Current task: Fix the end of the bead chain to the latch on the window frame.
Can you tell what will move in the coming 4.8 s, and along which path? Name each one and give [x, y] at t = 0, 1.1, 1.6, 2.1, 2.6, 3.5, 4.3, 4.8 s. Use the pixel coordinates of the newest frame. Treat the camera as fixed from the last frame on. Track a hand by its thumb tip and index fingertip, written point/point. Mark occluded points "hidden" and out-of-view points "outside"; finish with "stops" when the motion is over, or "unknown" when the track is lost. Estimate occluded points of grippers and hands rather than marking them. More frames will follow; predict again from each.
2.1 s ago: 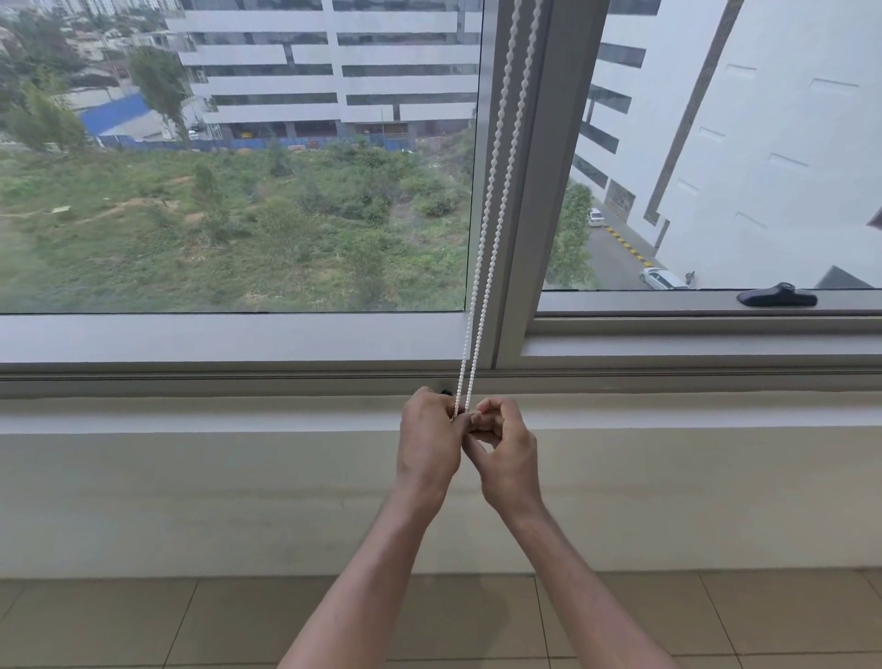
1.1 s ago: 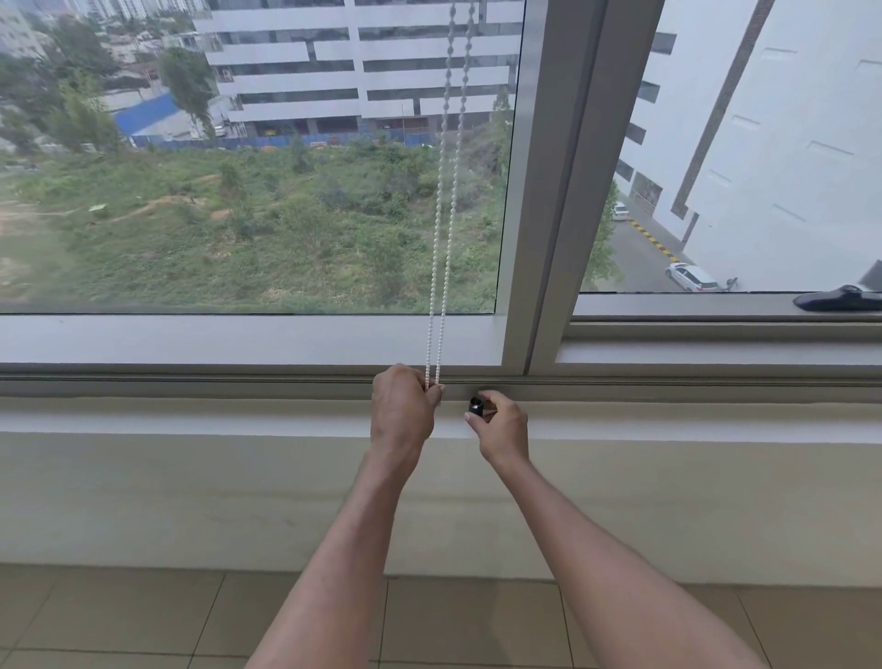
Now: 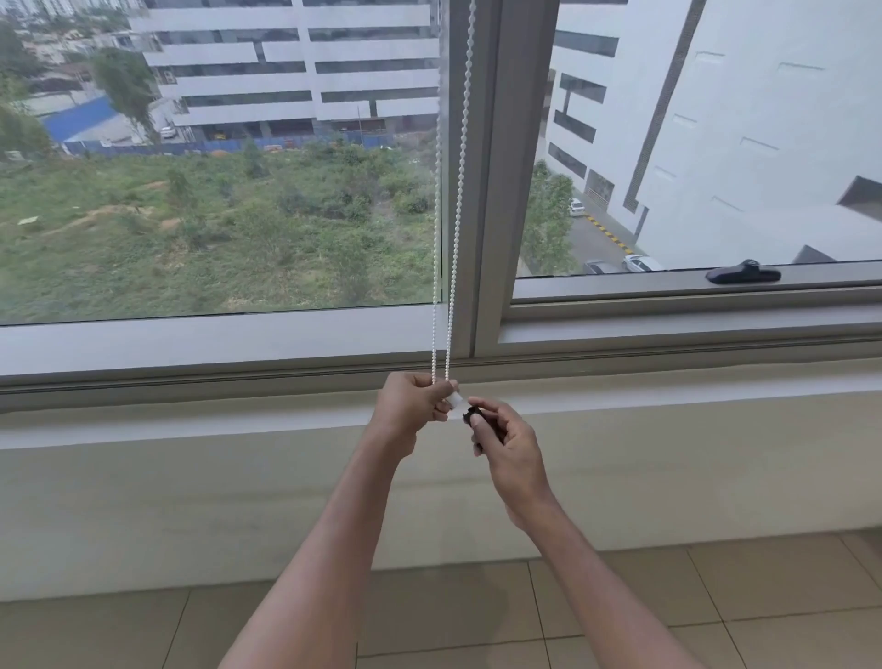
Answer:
white bead chain loop: [449, 200] [486, 206] [479, 203] [478, 198] [502, 197] [509, 190] [530, 187] [525, 187]
black cylindrical chain weight: [485, 423] [487, 440] [497, 438] [499, 439] [504, 440] [496, 440] [478, 439] [477, 437]
white chain insert with black cap: [458, 401] [465, 420] [474, 414] [476, 415] hidden hidden [482, 409] [488, 415]
left hand: [454, 388]/[454, 399] [473, 411]/[468, 418] [482, 402]/[473, 416] [484, 406]/[475, 419] [489, 421]/[482, 422] [491, 418]/[487, 427] [486, 423]/[497, 432] [485, 448]/[493, 445]
right hand: [475, 418]/[471, 405] [477, 430]/[474, 422] [481, 434]/[485, 418] [481, 435]/[486, 421] [487, 437]/[486, 422] [486, 440]/[478, 435] [478, 417]/[481, 397] [482, 423]/[480, 419]

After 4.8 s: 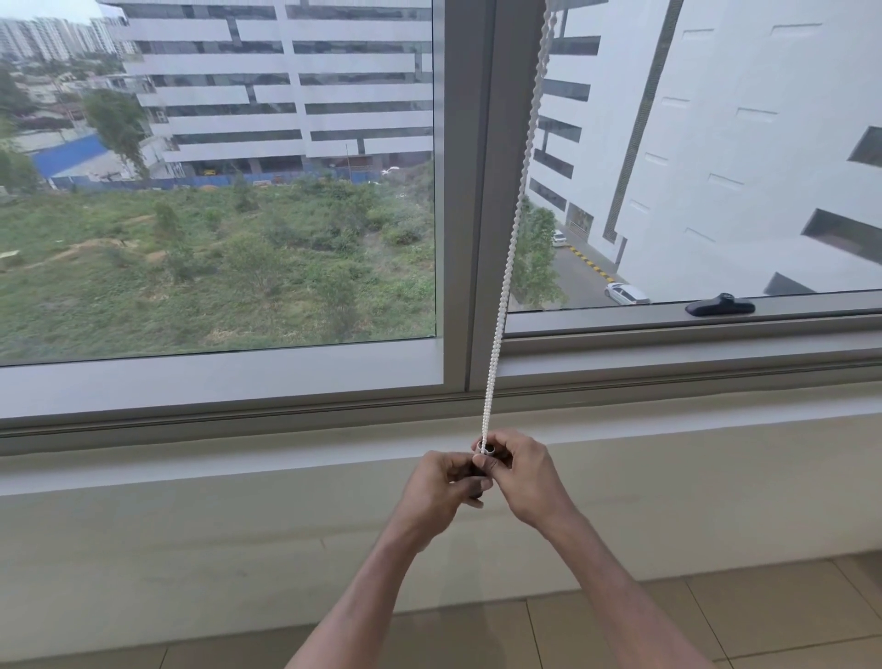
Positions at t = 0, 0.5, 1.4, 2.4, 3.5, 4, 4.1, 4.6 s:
white bead chain loop: [515, 232] [514, 215] [535, 214] [542, 215] [534, 211] [487, 216] [476, 216] [447, 215]
black cylindrical chain weight: [475, 472] [468, 469] [459, 445] [459, 450] [453, 455] stops
white chain insert with black cap: [487, 450] [482, 448] [475, 427] [478, 433] [475, 438] stops
left hand: [484, 483]/[492, 479] [474, 479]/[494, 467] [473, 448]/[481, 451] [471, 452]/[475, 450] [465, 455]/[473, 467] [461, 451]/[469, 468] [462, 453]/[469, 471] [465, 460]/[474, 453]
right hand: [481, 458]/[478, 454] [472, 456]/[479, 454] [475, 423]/[471, 422] [476, 435]/[478, 433] [478, 438]/[482, 445] [479, 443]/[473, 436] stops

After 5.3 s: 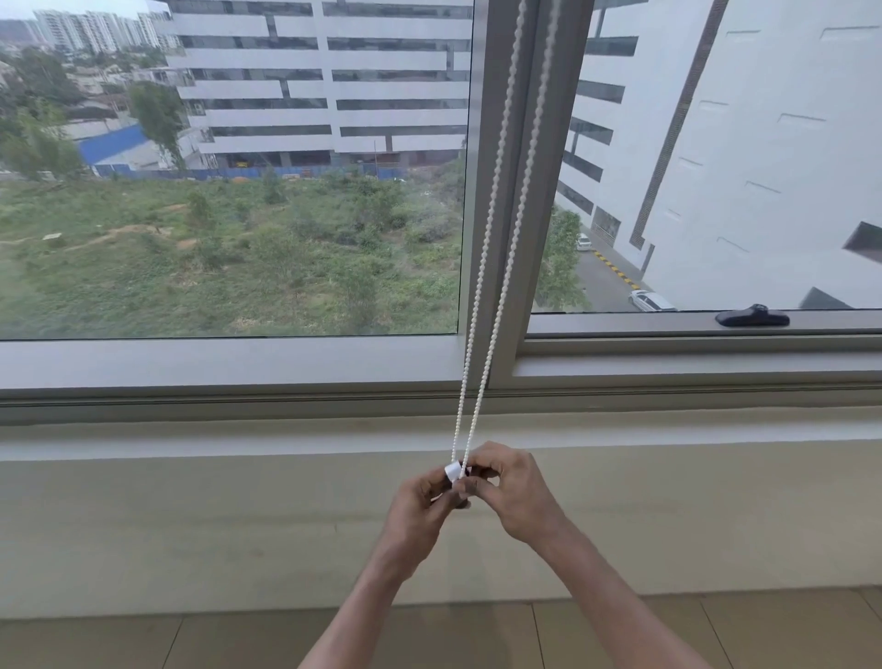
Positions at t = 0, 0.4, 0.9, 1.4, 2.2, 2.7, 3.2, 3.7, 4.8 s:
white bead chain loop: [502, 234] [510, 239] [539, 244] [490, 262] [607, 192] [561, 214] [546, 240] [533, 251] [530, 250]
black cylindrical chain weight: [452, 490] [457, 465] [442, 477] [417, 483] [496, 404] [522, 390] [485, 424] [477, 438] [432, 465]
white chain insert with black cap: [456, 472] [478, 447] [468, 460] [451, 474] [609, 419] [577, 378] [534, 416] [508, 420] [475, 455]
left hand: [465, 480]/[479, 469] [464, 473]/[472, 467] [453, 486]/[461, 475] [438, 481]/[440, 479] [532, 393]/[529, 393] [546, 386]/[550, 381] [523, 421]/[516, 401] [523, 444]/[517, 406] [436, 444]/[439, 452]
right hand: [457, 485]/[452, 474] [483, 458]/[469, 439] [469, 471]/[461, 455] [448, 482]/[444, 472] [598, 423]/[586, 408] [563, 381]/[551, 368] [524, 424]/[516, 404] [512, 431]/[506, 407] [478, 462]/[476, 457]

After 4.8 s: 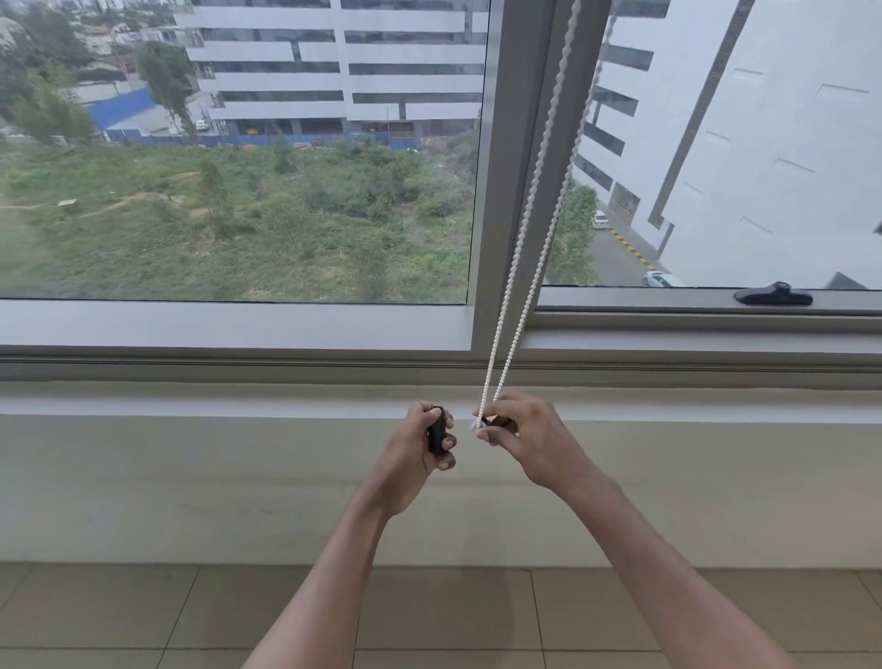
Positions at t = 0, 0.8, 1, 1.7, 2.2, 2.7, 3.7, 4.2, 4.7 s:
white bead chain loop: [544, 214] [511, 216] [527, 216] [514, 220] [531, 221] [517, 224] [509, 228] [505, 236] [510, 240]
white chain insert with black cap: [480, 423] [467, 419] [467, 420] [464, 424] [461, 422] [459, 426] [453, 426] [445, 429] [442, 422]
left hand: [442, 412]/[445, 420] [447, 430]/[453, 420] [443, 424]/[453, 428] [443, 427]/[453, 432] [441, 426]/[451, 430] [438, 423]/[452, 432] [432, 425]/[444, 429] [426, 428]/[440, 434] [417, 425]/[430, 431]
right hand: [483, 431]/[481, 426] [471, 429]/[470, 419] [470, 430]/[469, 422] [469, 437]/[465, 420] [469, 436]/[462, 419] [466, 436]/[459, 426] [461, 437]/[455, 424] [450, 439]/[444, 428] [448, 433]/[443, 421]

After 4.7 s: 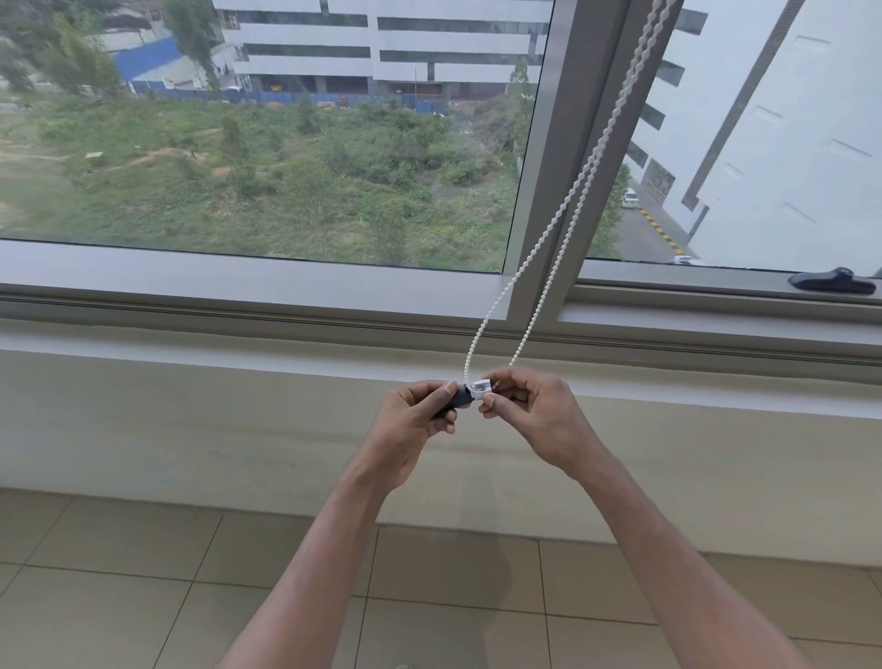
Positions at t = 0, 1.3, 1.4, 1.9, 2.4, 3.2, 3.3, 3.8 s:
white bead chain loop: [576, 200] [529, 227] [532, 227] [529, 227] [523, 226] [528, 208] [508, 200] [568, 148]
black cylindrical chain weight: [458, 397] [430, 397] [424, 392] [419, 395] [418, 397] [441, 405] [455, 409] [506, 371]
white chain insert with black cap: [481, 388] [451, 396] [453, 395] [451, 393] [451, 394] [460, 391] [460, 387] [511, 352]
left hand: [456, 389]/[468, 395] [428, 396]/[440, 389] [418, 398]/[432, 383] [426, 399]/[431, 384] [427, 394]/[437, 391] [456, 414]/[457, 396] [466, 416]/[468, 398] [509, 376]/[515, 363]
right hand: [487, 398]/[483, 387] [457, 394]/[445, 386] [457, 393]/[448, 383] [455, 391]/[450, 377] [454, 394]/[452, 380] [460, 391]/[462, 386] [461, 394]/[470, 388] [506, 368]/[506, 356]

